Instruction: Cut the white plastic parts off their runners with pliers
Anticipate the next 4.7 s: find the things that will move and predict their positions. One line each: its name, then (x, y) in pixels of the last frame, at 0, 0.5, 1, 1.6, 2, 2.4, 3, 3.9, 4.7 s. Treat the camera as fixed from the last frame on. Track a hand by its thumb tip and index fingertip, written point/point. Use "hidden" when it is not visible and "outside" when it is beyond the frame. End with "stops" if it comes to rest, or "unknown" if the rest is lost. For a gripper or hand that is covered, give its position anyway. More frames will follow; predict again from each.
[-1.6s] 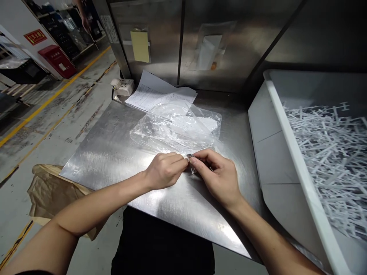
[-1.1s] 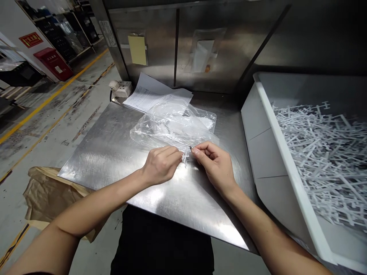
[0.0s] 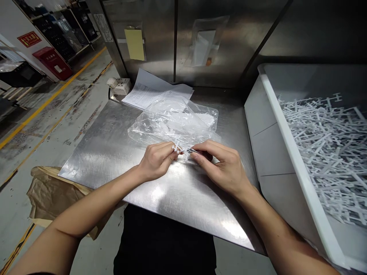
small metal cutting pliers: (194, 151) (195, 152) (195, 152) (189, 155) (190, 155) (188, 156) (187, 155) (192, 149) (191, 152)
white plastic runner with parts: (181, 150) (181, 151) (182, 152) (183, 152) (181, 150) (181, 151) (181, 153) (186, 158) (188, 161)
left hand: (178, 151)/(176, 159) (178, 151)/(175, 160) (178, 152)/(177, 160) (179, 151)/(178, 158) (178, 149)/(177, 157) (179, 150)/(176, 158) (178, 151)/(178, 156) (183, 158)/(182, 162) (185, 161)/(181, 166)
right hand: (194, 152)/(190, 154) (194, 152)/(191, 154) (192, 152)/(190, 154) (191, 153)/(191, 159) (188, 155)/(189, 159) (187, 157)/(188, 161) (187, 155)/(189, 161) (193, 150)/(193, 154) (191, 152)/(190, 155)

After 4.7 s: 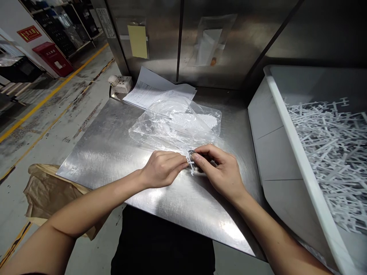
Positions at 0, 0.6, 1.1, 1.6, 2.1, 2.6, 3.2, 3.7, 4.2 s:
white plastic runner with parts: (190, 163) (192, 163) (189, 163) (189, 164) (189, 164) (188, 164) (190, 162) (184, 153) (185, 154)
left hand: (187, 163)/(183, 168) (188, 164)/(184, 168) (188, 164)/(183, 168) (188, 163)/(184, 167) (187, 163)/(184, 168) (188, 163)/(181, 168) (187, 162)/(186, 164) (181, 154)/(183, 159) (182, 155)/(178, 163)
right hand: (194, 154)/(193, 157) (193, 153)/(193, 160) (195, 153)/(195, 159) (191, 158)/(191, 163) (190, 158)/(190, 163) (189, 157)/(189, 164) (193, 152)/(194, 160) (196, 152)/(195, 154) (197, 154)/(194, 156)

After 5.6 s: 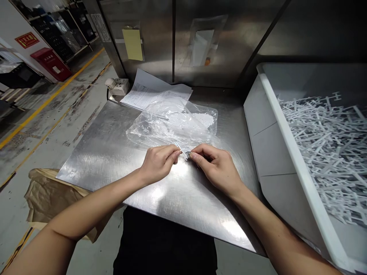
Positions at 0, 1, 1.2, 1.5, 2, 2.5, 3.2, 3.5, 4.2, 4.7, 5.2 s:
small metal cutting pliers: (189, 155) (189, 155) (188, 156) (188, 156) (187, 155) (198, 147) (188, 151) (186, 150) (181, 148) (173, 148) (185, 141)
white plastic runner with parts: (183, 152) (182, 152) (182, 152) (182, 152) (182, 153) (182, 152) (47, 193) hidden hidden hidden hidden
left hand: (179, 151)/(178, 160) (178, 151)/(176, 160) (178, 151)/(176, 160) (178, 151)/(176, 159) (178, 152)/(177, 156) (181, 152)/(181, 159) (45, 196)/(53, 191) unknown
right hand: (191, 153)/(191, 160) (190, 156)/(190, 160) (189, 157)/(189, 160) (188, 156)/(188, 160) (186, 152)/(190, 161) (200, 146)/(200, 152) (192, 155)/(188, 149) (185, 155)/(184, 157) (171, 150)/(173, 143) (167, 154)/(168, 145) (179, 143)/(181, 141)

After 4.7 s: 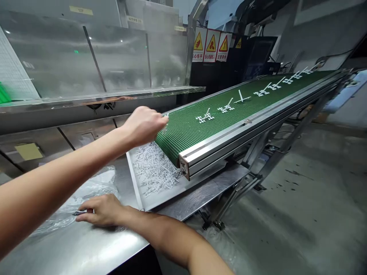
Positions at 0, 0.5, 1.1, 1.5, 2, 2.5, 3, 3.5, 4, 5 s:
small metal cutting pliers: (82, 212) (92, 200) (95, 197) (90, 203) (90, 204) (91, 204) (95, 204) (91, 207) stops
white plastic runner with parts: (166, 117) (74, 206) (89, 210) (91, 213) (91, 214) (92, 213) (95, 212) (93, 214) stops
left hand: (156, 124)/(156, 130) (69, 214)/(76, 207) (88, 211)/(92, 212) (89, 212)/(93, 216) (89, 213)/(93, 217) (90, 213)/(92, 219) (93, 212)/(89, 223) (90, 212)/(89, 223) (90, 213)/(92, 220) (89, 213)/(92, 221)
right hand: (74, 221)/(77, 212) (85, 204)/(89, 202) (96, 199)/(97, 200) (90, 205)/(87, 206) (90, 207)/(86, 207) (91, 205)/(88, 208) (95, 203)/(96, 208) (91, 208)/(92, 211) (90, 209)/(91, 211) (89, 210)/(89, 212)

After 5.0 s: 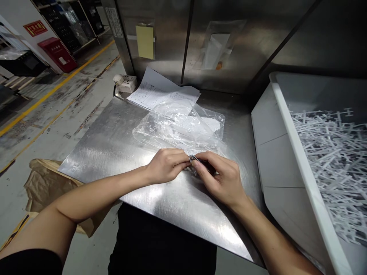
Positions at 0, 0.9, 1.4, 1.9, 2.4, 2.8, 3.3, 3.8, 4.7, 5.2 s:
small metal cutting pliers: (194, 158) (198, 151) (201, 152) (198, 151) (197, 153) (197, 153) (196, 153) (197, 154) (193, 158) (194, 158)
white plastic runner with parts: (191, 164) (189, 157) (189, 152) (189, 153) (189, 152) (189, 152) (188, 153) (188, 152) (186, 153) (188, 155)
left hand: (189, 161)/(187, 168) (186, 156)/(186, 160) (185, 152)/(184, 160) (186, 151)/(185, 158) (186, 150)/(183, 157) (186, 151)/(184, 159) stops
right hand: (194, 161)/(193, 163) (200, 152)/(200, 159) (200, 153)/(197, 155) (199, 154)/(197, 155) (197, 155)/(196, 157) (197, 155)/(195, 157) (198, 155)/(195, 157) (198, 155)/(198, 159) (195, 159)/(194, 161) (194, 156)/(196, 164)

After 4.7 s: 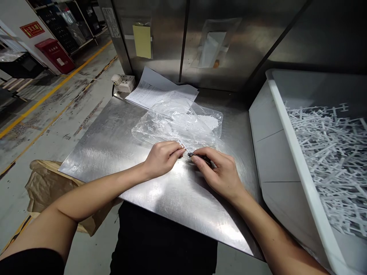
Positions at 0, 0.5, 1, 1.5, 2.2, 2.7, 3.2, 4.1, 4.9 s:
small metal cutting pliers: (192, 155) (192, 155) (199, 149) (199, 150) (194, 155) (193, 155) (193, 156) (197, 152) (196, 154)
left hand: (185, 149)/(182, 157) (185, 151)/(182, 158) (185, 152)/(185, 158) (188, 154)/(189, 154) (185, 149)/(181, 151) (186, 150)/(182, 153) (185, 151)/(185, 154) stops
right hand: (194, 156)/(193, 159) (193, 153)/(195, 161) (201, 150)/(200, 154) (201, 152)/(200, 155) (194, 156)/(193, 157) (194, 156)/(192, 158) (193, 152)/(195, 161) (199, 152)/(198, 157) (197, 153)/(195, 157)

